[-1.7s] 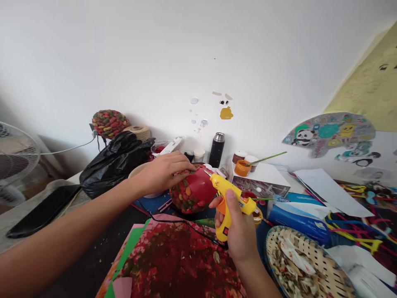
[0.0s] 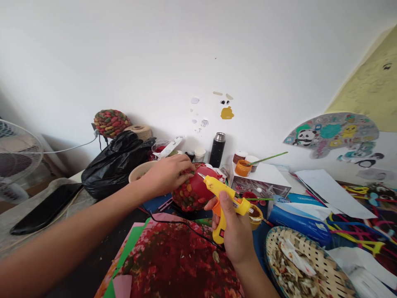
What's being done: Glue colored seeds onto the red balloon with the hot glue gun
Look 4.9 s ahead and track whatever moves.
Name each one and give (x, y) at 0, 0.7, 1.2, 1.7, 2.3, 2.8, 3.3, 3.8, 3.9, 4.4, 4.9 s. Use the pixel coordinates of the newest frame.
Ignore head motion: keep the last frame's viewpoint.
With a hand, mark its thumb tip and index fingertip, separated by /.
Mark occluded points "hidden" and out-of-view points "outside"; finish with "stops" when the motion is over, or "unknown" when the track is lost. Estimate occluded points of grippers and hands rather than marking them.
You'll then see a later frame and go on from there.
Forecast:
yellow hot glue gun: (223, 195) (223, 195) (220, 198) (220, 197) (218, 198) (218, 198) (216, 197) (214, 198) (214, 199) (218, 198) (221, 199)
painted seed shell: hidden hidden hidden hidden hidden hidden hidden hidden (163, 172) (198, 197) (201, 199)
left hand: (191, 173)/(194, 173) (190, 170)/(192, 172) (148, 174)/(150, 175) (148, 179)/(148, 179) (157, 174)/(154, 176) (155, 172)/(154, 174) (153, 171)/(154, 171) (154, 168)/(153, 168) (163, 174)/(163, 172) (198, 201)/(200, 195) (204, 202)/(204, 198)
right hand: (223, 189)/(208, 210) (222, 189)/(207, 209) (220, 192)/(205, 212) (219, 192)/(206, 212) (216, 193)/(204, 214) (216, 193)/(203, 214) (214, 194)/(202, 214) (212, 195)/(201, 215) (210, 197)/(200, 216) (213, 194)/(209, 219) (204, 196)/(203, 207)

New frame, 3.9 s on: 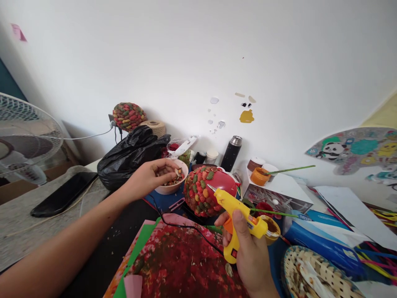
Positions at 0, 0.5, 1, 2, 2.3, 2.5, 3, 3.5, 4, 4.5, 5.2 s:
yellow hot glue gun: (236, 209) (240, 208) (242, 210) (246, 208) (245, 208) (243, 209) (258, 206) (239, 212) (232, 214) stops
painted seed shell: (178, 172) (221, 206) (221, 207) (216, 235) (218, 237) (219, 241) (207, 210) (198, 187) (199, 187) (201, 191) (201, 191)
left hand: (180, 174)/(177, 172) (223, 211)/(221, 203) (228, 212)/(224, 206) (217, 239)/(220, 233) (219, 244)/(222, 239) (220, 247)/(223, 240) outside (200, 190)/(198, 186) (202, 192)/(199, 187) stops
right hand: (235, 207)/(217, 225) (237, 205)/(226, 230) (225, 205)/(220, 215) (254, 206)/(222, 208) (254, 206)/(220, 206) (251, 207)/(217, 209) (268, 205)/(231, 205) (242, 210)/(217, 221) (228, 214)/(211, 230) (226, 214)/(214, 235) (226, 213)/(216, 237)

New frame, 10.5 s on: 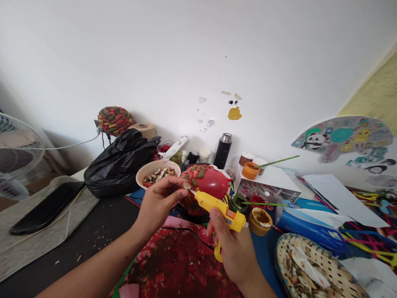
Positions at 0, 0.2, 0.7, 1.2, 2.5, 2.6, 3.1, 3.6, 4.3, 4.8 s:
yellow hot glue gun: (218, 209) (219, 210) (220, 209) (220, 208) (234, 201) stops
left hand: (192, 190)/(186, 185) (192, 190)/(185, 185) (192, 191)/(185, 185) (191, 188)/(184, 186) (197, 179)/(200, 182) (197, 178)/(198, 182) (195, 182)/(197, 184) (195, 179)/(198, 184) (197, 183)/(200, 186) (188, 182)/(193, 183)
right hand: (212, 206)/(209, 239) (212, 206)/(209, 239) (213, 205)/(210, 237) (216, 203)/(210, 233) (235, 197)/(213, 219) (234, 197)/(212, 219) (232, 198)/(211, 218) stops

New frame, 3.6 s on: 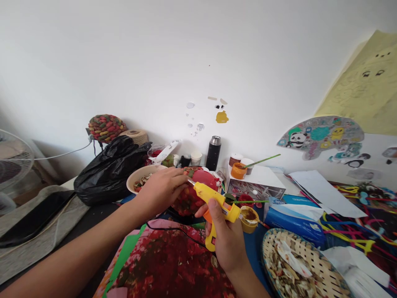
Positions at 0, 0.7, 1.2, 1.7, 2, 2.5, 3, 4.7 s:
left hand: (183, 181)/(187, 186) (184, 184)/(187, 188) (175, 184)/(181, 184) (144, 175)/(146, 176) (150, 181)/(151, 183) (155, 173)/(152, 175) (187, 217)/(191, 221) (184, 212)/(189, 215)
right hand: (213, 198)/(196, 218) (212, 197)/(195, 217) (212, 198)/(196, 217) (208, 200)/(195, 218) (206, 201)/(194, 219) (208, 200)/(196, 220) (208, 199)/(199, 213) (193, 204)/(195, 218)

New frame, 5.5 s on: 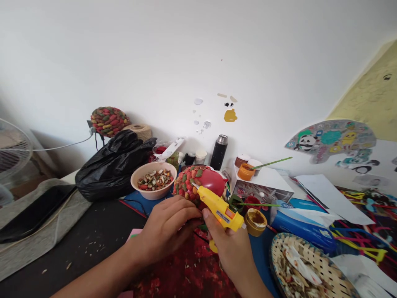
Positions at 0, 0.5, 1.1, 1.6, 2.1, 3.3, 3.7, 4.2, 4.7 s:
yellow hot glue gun: (219, 208) (224, 207) (234, 202) (236, 203) (234, 203) (218, 214) stops
green painted seed shell: hidden (191, 196) (198, 221) (210, 246) (176, 183) (187, 193) stops
left hand: (197, 219)/(202, 219) (192, 201)/(188, 197) (199, 228)/(202, 221) (208, 256)/(214, 244) (177, 186)/(180, 187) (188, 194)/(185, 190) stops
right hand: (203, 207)/(201, 216) (210, 205)/(201, 213) (234, 204)/(212, 212) (242, 200)/(214, 206) (239, 203)/(211, 211) (212, 213)/(205, 238) stops

